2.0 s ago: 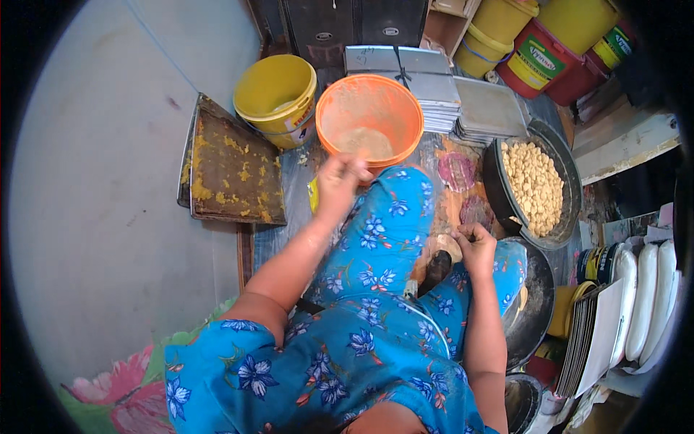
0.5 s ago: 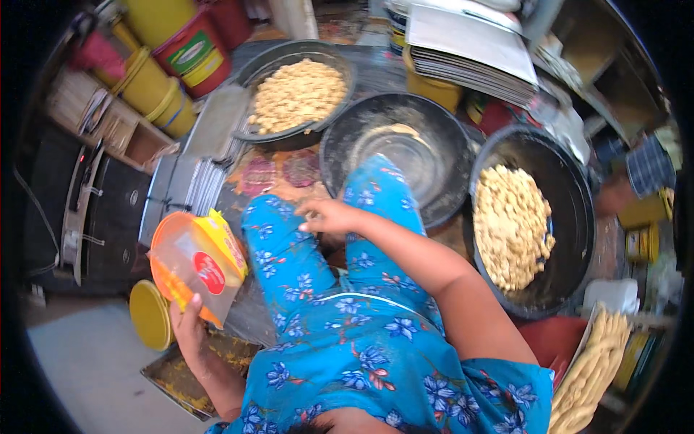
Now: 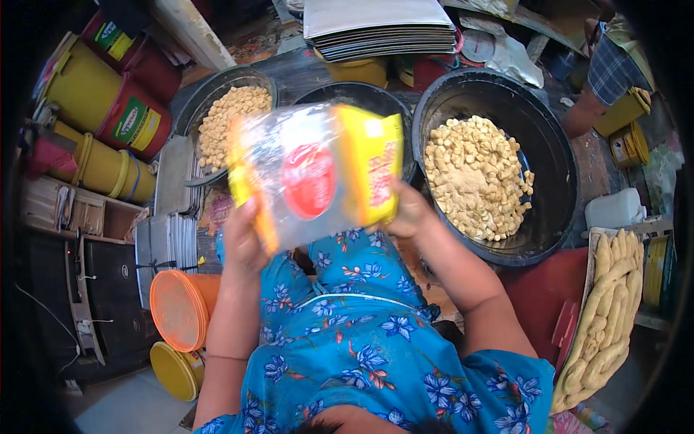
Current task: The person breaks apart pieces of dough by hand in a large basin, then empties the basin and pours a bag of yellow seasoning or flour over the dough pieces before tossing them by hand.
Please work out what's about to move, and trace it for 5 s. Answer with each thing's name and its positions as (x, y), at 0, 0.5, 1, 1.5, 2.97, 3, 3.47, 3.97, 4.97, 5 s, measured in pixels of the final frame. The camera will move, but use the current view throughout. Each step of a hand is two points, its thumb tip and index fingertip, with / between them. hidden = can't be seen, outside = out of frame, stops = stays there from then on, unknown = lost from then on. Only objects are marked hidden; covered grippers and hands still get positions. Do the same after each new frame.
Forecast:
yellow and clear plastic bag of crumbs: (314, 177) (511, 140) (539, 123) (549, 183) (525, 137) (528, 133) (551, 151) (539, 185) (531, 206) (530, 208)
left hand: (251, 198)/(268, 172) (392, 189)/(397, 187) (388, 182)/(396, 183) (379, 181)/(389, 182) (381, 179)/(392, 180) unknown
right hand: (395, 173)/(359, 176) (528, 155)/(532, 151) (549, 141)/(555, 140) (559, 192)/(564, 193) (550, 143)/(551, 144) (551, 143)/(552, 144) (569, 160)/(572, 161) (557, 190)/(560, 197) (547, 205)/(548, 205) (546, 206)/(546, 206)

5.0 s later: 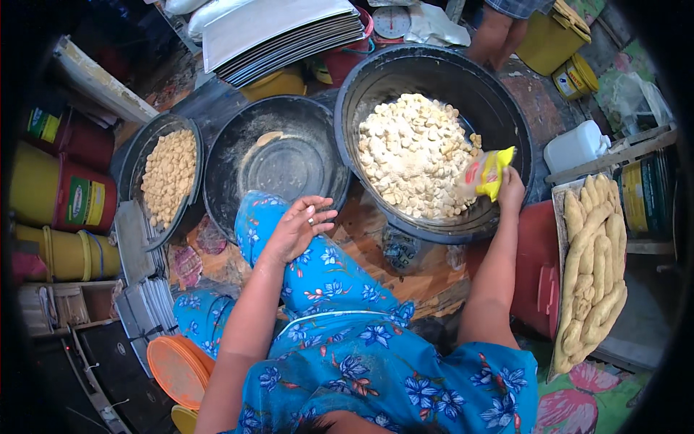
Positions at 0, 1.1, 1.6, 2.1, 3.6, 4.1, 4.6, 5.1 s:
yellow and clear plastic bag of crumbs: (485, 174) (483, 141) (492, 117) (453, 151) (413, 182) (405, 159) (404, 172) (426, 156)
right hand: (501, 168)/(501, 167) (513, 159)/(515, 155) (503, 137)/(505, 129) (467, 174)/(469, 169) (439, 204)/(435, 194) (432, 201)/(429, 187) (444, 186)/(443, 179) (455, 158)/(455, 154)

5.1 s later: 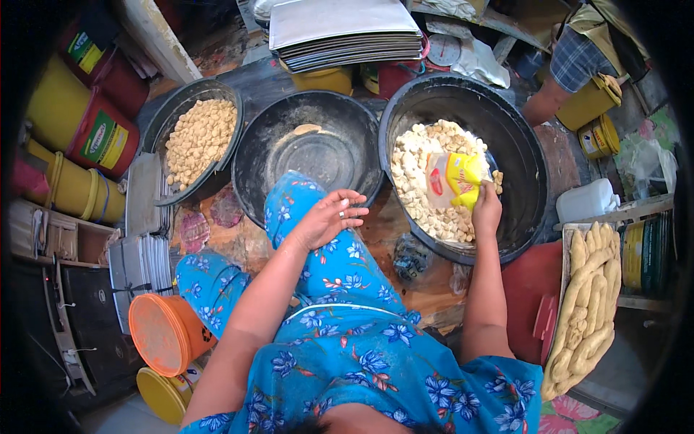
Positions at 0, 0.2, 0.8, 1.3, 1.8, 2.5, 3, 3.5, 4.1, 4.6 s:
yellow and clear plastic bag of crumbs: (457, 179) (456, 175) (482, 185) (502, 186) (491, 169) (487, 158) (477, 177) (491, 185) (463, 233) (428, 336)
left hand: (346, 198)/(356, 193) (347, 198)/(357, 192) (437, 142)/(432, 141) (487, 147)/(485, 144) (440, 130)/(441, 127) (433, 140)/(427, 133) (408, 183)/(405, 187) (388, 205)/(387, 204) stops
right hand: (482, 186)/(483, 183) (489, 190)/(489, 187) (525, 215)/(523, 209) (497, 214)/(497, 208) (528, 204)/(528, 206) (540, 183)/(547, 182) (520, 192)/(523, 192) (497, 218)/(501, 216) (468, 277)/(467, 269) (442, 343)/(443, 345)

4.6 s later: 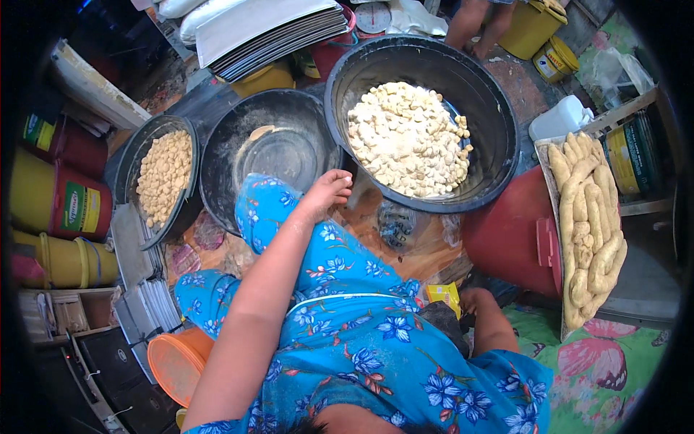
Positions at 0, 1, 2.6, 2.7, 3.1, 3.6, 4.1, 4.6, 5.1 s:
orange plastic bucket: (179, 365) (179, 365) (179, 365) (179, 365) (179, 365) (182, 357) (170, 325) (181, 346) (174, 349)
crumpled dark clear plastic wrap: (396, 225) (456, 274) hidden hidden hidden hidden hidden hidden hidden
left hand: (350, 176)/(351, 175) (358, 171)/(358, 171) (239, 369)/(225, 348) (236, 297)/(214, 267) (207, 332)/(197, 332) (195, 335)/(197, 340) (192, 322)/(191, 325) (191, 372)/(180, 378) (196, 368)/(190, 384)
right hand: (458, 301)/(460, 303) (462, 281)/(462, 278) (403, 163)/(392, 152) (396, 169)/(388, 155) (386, 173)/(385, 155) (384, 169)/(385, 154) (389, 173)/(390, 157) (340, 145)/(340, 121) (234, 173)/(216, 154)

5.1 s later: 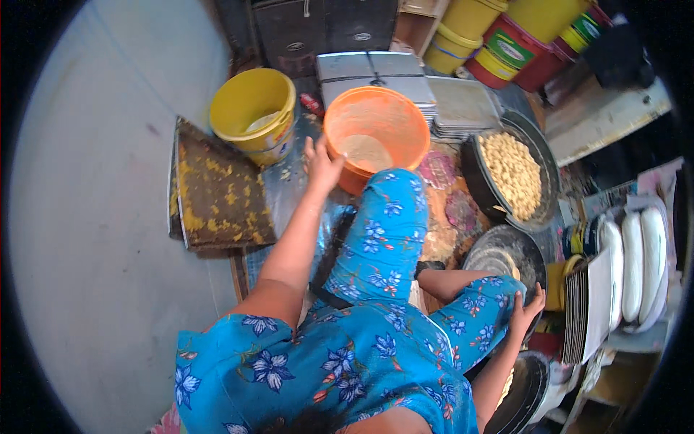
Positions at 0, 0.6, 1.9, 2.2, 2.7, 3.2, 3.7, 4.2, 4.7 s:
left hand: (348, 156)/(327, 134) (270, 241)/(261, 236) (273, 139)/(256, 124) (282, 137)/(267, 127) (275, 139)/(259, 129) (197, 193)/(172, 189) (192, 190)/(176, 190) (189, 188)/(182, 186) (193, 210)/(187, 216)
right hand: (520, 293)/(539, 283) (486, 240)/(501, 220) (469, 238)/(478, 221) (467, 240)/(475, 225) (465, 238)/(472, 226) (460, 228)/(465, 218) (455, 228)/(461, 218) stops

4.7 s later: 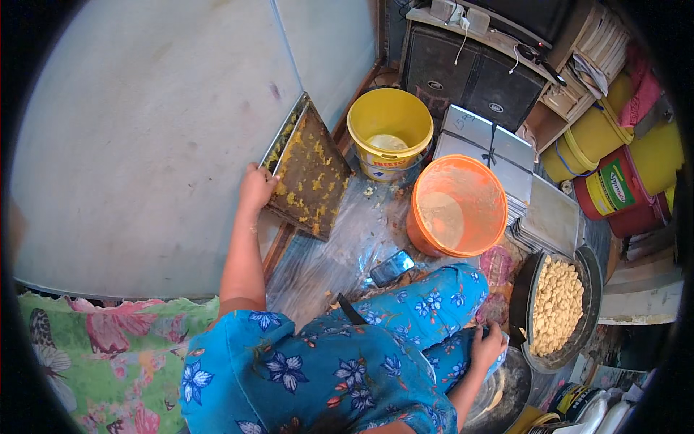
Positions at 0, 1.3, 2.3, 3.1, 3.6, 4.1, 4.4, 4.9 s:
dirty dark baking trays: (307, 168) (319, 132) (333, 94) (339, 93) stops
left hand: (277, 175)/(267, 176) (312, 101)/(300, 100) (329, 89)/(324, 80) (366, 174)/(357, 183) (381, 211)/(384, 213) (382, 218)/(383, 216) (396, 208)/(404, 218) (444, 244)/(449, 239)

